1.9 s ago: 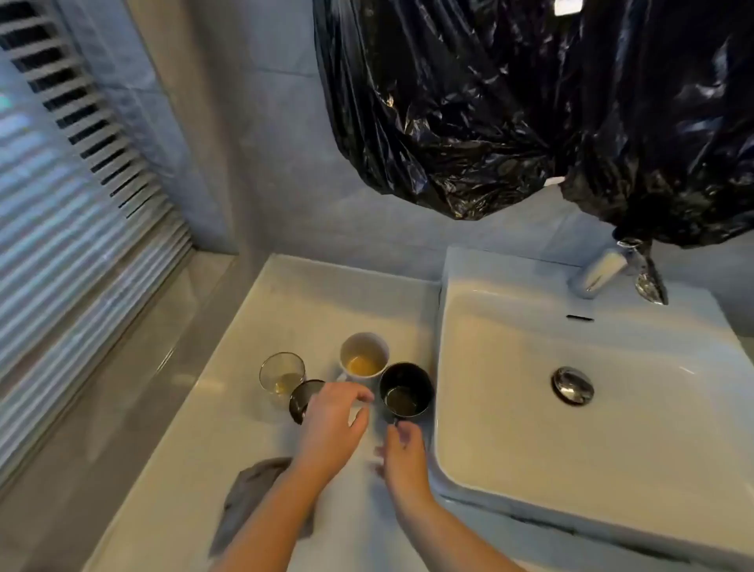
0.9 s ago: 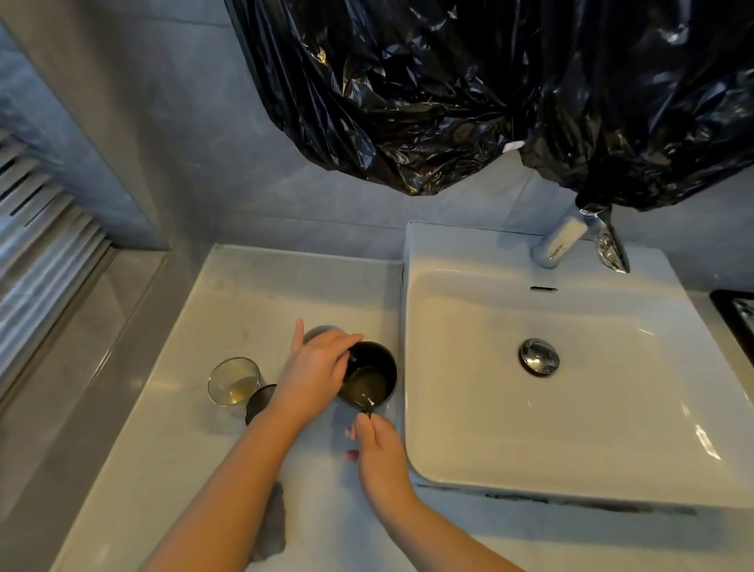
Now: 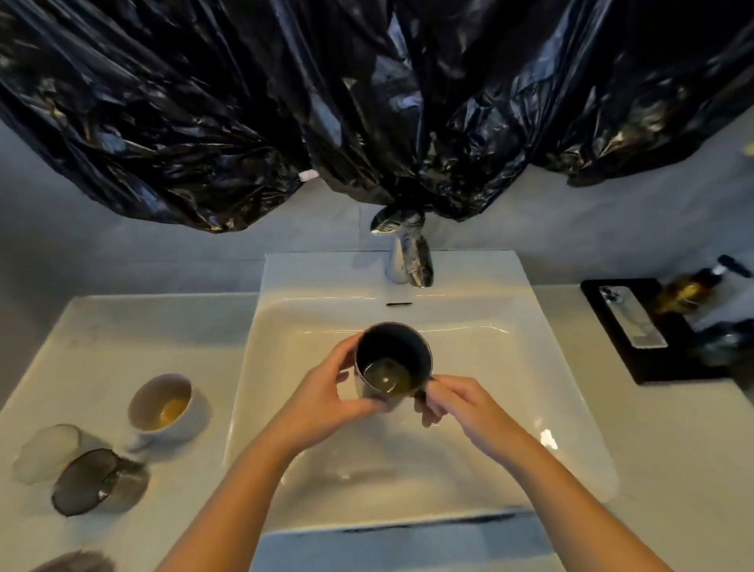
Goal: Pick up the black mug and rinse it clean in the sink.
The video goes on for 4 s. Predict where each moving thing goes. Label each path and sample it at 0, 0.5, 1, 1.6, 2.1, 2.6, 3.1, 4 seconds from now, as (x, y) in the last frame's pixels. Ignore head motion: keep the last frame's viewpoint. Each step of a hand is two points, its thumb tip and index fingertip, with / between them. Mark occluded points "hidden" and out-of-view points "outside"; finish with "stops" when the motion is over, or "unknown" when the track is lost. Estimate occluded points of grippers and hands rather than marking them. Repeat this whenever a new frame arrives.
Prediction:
black mug: (392, 364) (427, 385) (411, 389) (412, 323) (417, 316) (408, 327) (412, 333) (412, 351)
chrome faucet lever: (389, 221) (389, 221) (389, 221) (386, 219) (398, 203) stops
left hand: (393, 402)/(377, 335) (426, 369)/(420, 383) (409, 363)/(392, 383) (363, 250)/(365, 235) (380, 265)/(371, 240) (404, 355)/(415, 353) (404, 390)/(411, 384) (405, 387)/(421, 362)
right hand: (424, 383)/(431, 414) (448, 347)/(459, 374) (433, 366)/(446, 383) (432, 346)/(426, 360) (435, 336)/(436, 353) (436, 348)/(441, 364) (432, 342)/(433, 318) (425, 354)/(426, 318)

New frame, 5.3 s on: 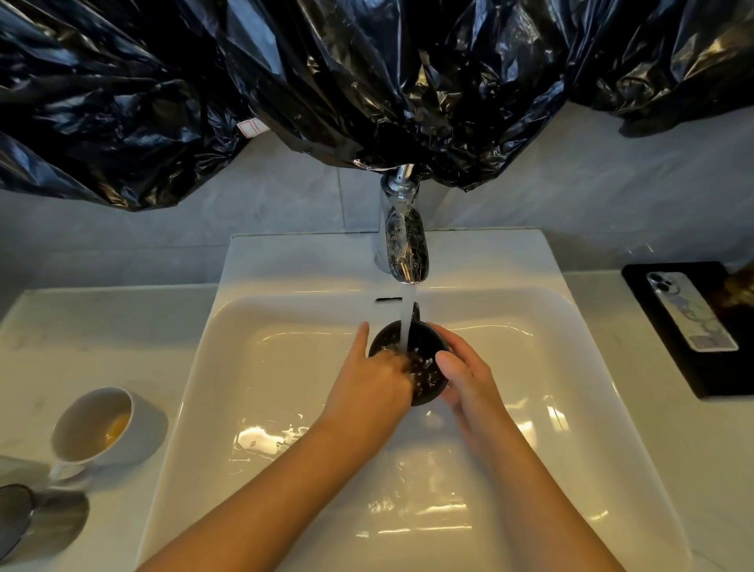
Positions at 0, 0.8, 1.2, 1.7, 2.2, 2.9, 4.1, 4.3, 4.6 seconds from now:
black mug: (412, 357) (406, 348) (407, 339) (404, 344) (402, 355) (410, 358) (402, 359) (407, 359) (409, 348)
left hand: (397, 387)/(407, 369) (376, 376)/(387, 370) (407, 383)/(417, 384) (383, 400)/(404, 389) (407, 381)/(424, 368) (399, 384)/(414, 377) (380, 384)/(398, 367) (376, 391)/(388, 396) (396, 423)/(406, 405)
right hand: (431, 360)/(420, 331) (424, 362)/(419, 326) (426, 358)/(427, 321) (420, 360)/(422, 324) (424, 365)/(415, 333) (429, 366)/(420, 332) (418, 359)/(419, 330) (425, 353)/(422, 330) (445, 330)/(410, 328)

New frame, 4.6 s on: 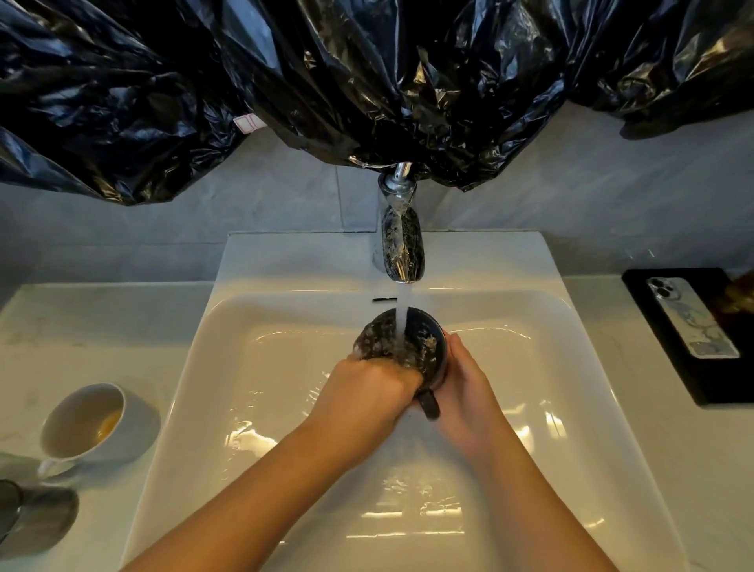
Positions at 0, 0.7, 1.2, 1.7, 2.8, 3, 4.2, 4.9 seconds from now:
black mug: (404, 349) (419, 357) (408, 358) (420, 358) (392, 348) (393, 349) (406, 350) (405, 356)
left hand: (390, 425)/(400, 407) (397, 405)/(408, 399) (418, 399)/(418, 372) (419, 402)/(433, 362) (388, 346)/(391, 332) (400, 348)/(410, 337) (393, 328)/(415, 332) (407, 331)/(420, 355)
right hand: (441, 331)/(406, 329) (446, 346)/(407, 332) (460, 332)/(397, 325) (440, 330)/(404, 331) (411, 340)/(408, 305) (422, 320)/(401, 311) (428, 329)/(417, 311) (428, 323)/(413, 314)

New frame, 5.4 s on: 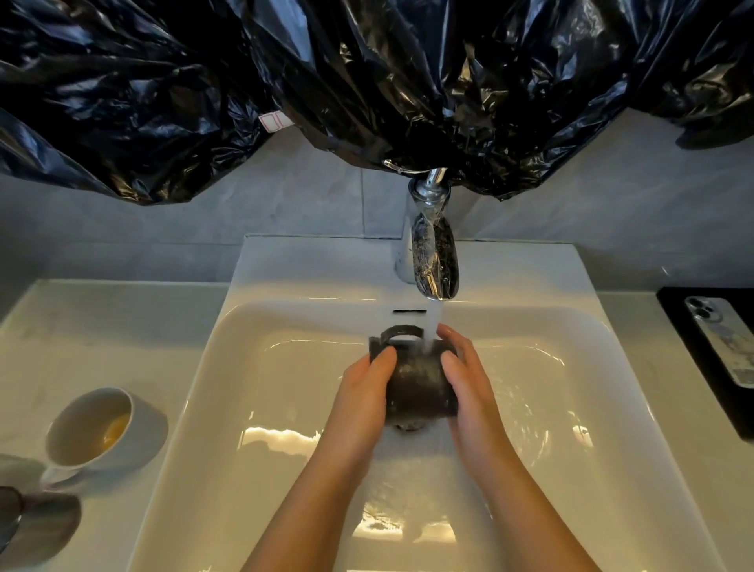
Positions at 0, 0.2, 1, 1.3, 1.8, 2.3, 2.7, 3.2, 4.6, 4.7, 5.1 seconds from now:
black mug: (415, 377) (426, 374) (430, 376) (432, 378) (407, 371) (414, 364) (414, 366) (427, 356) (411, 367) (405, 363) (405, 362)
left hand: (394, 346)/(418, 344) (420, 354)/(442, 357) (411, 365)/(436, 361) (412, 364)/(436, 362) (355, 350)/(392, 345) (369, 354)/(405, 346) (369, 356)/(403, 347) (407, 360)/(432, 354) (374, 374)/(390, 321) (376, 380)/(384, 317) (383, 385)/(400, 342)
right hand: (440, 357)/(427, 327) (455, 349)/(440, 331) (459, 357)/(446, 337) (462, 355)/(447, 333) (442, 361)/(431, 328) (424, 364)/(431, 323) (430, 374)/(436, 321) (461, 342)/(441, 323) (454, 341)/(425, 351) (454, 342)/(431, 340) (454, 358)/(450, 371)

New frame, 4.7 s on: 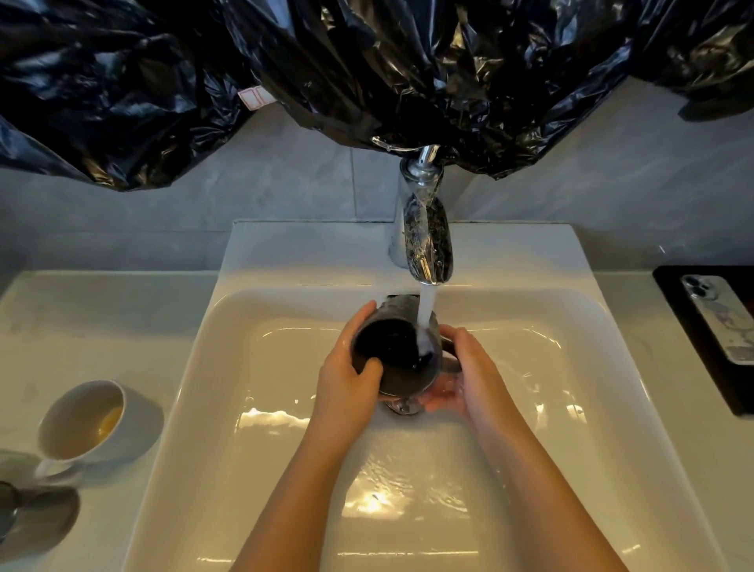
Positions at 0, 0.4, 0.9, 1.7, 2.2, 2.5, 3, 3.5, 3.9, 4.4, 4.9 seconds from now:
black mug: (399, 348) (399, 347) (403, 351) (419, 339) (418, 354) (413, 360) (418, 356) (414, 367) (427, 360) (418, 340) (418, 336)
chrome faucet lever: (401, 144) (401, 144) (401, 144) (401, 144) (401, 144) (401, 144) (401, 144) (401, 144) (401, 144) (401, 137) (383, 170)
left hand: (370, 366)/(377, 302) (378, 371)/(394, 327) (368, 351)/(387, 316) (345, 322)/(377, 319) (400, 405)/(427, 382) (397, 398)/(447, 366) (395, 406)/(428, 382) (415, 416)/(430, 384) (403, 396)/(415, 392) (368, 211)/(390, 127) (331, 234)/(354, 174)
right hand: (449, 326)/(426, 324) (449, 342)/(445, 355) (415, 387)/(445, 391) (425, 372)/(444, 394) (437, 379)/(469, 402) (441, 365)/(472, 403) (443, 351)/(450, 340) (424, 356)/(421, 348) (450, 347)/(436, 343) (444, 327)/(430, 320) (442, 323)/(431, 319)

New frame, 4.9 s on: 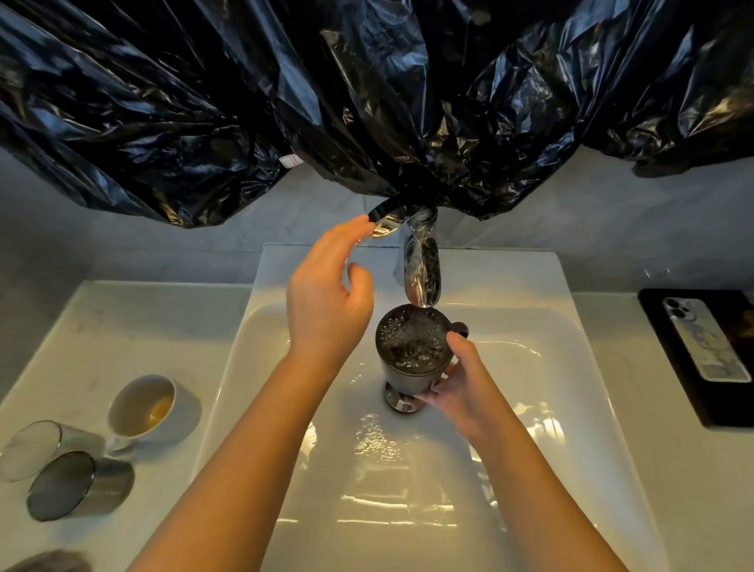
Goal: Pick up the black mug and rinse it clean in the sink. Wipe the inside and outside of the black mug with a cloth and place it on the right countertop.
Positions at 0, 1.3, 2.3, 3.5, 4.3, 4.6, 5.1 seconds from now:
black mug: (415, 347) (385, 416) (374, 432) (86, 474) (217, 447) (367, 446) (460, 448)
grey cloth: (51, 561) (51, 561) (51, 561) outside (33, 495) (309, 477) (435, 476)
left hand: (346, 267)/(365, 222) (371, 377)/(393, 397) (329, 374)/(376, 396) outside/(35, 556) (79, 489)/(40, 417) (303, 487)/(307, 420) (414, 497)/(463, 469)
right hand: (434, 337)/(426, 333) (411, 382)/(412, 405) (407, 404)/(417, 439) (109, 501)/(109, 543) (233, 478)/(249, 519) (369, 486)/(402, 519) (472, 479)/(498, 505)

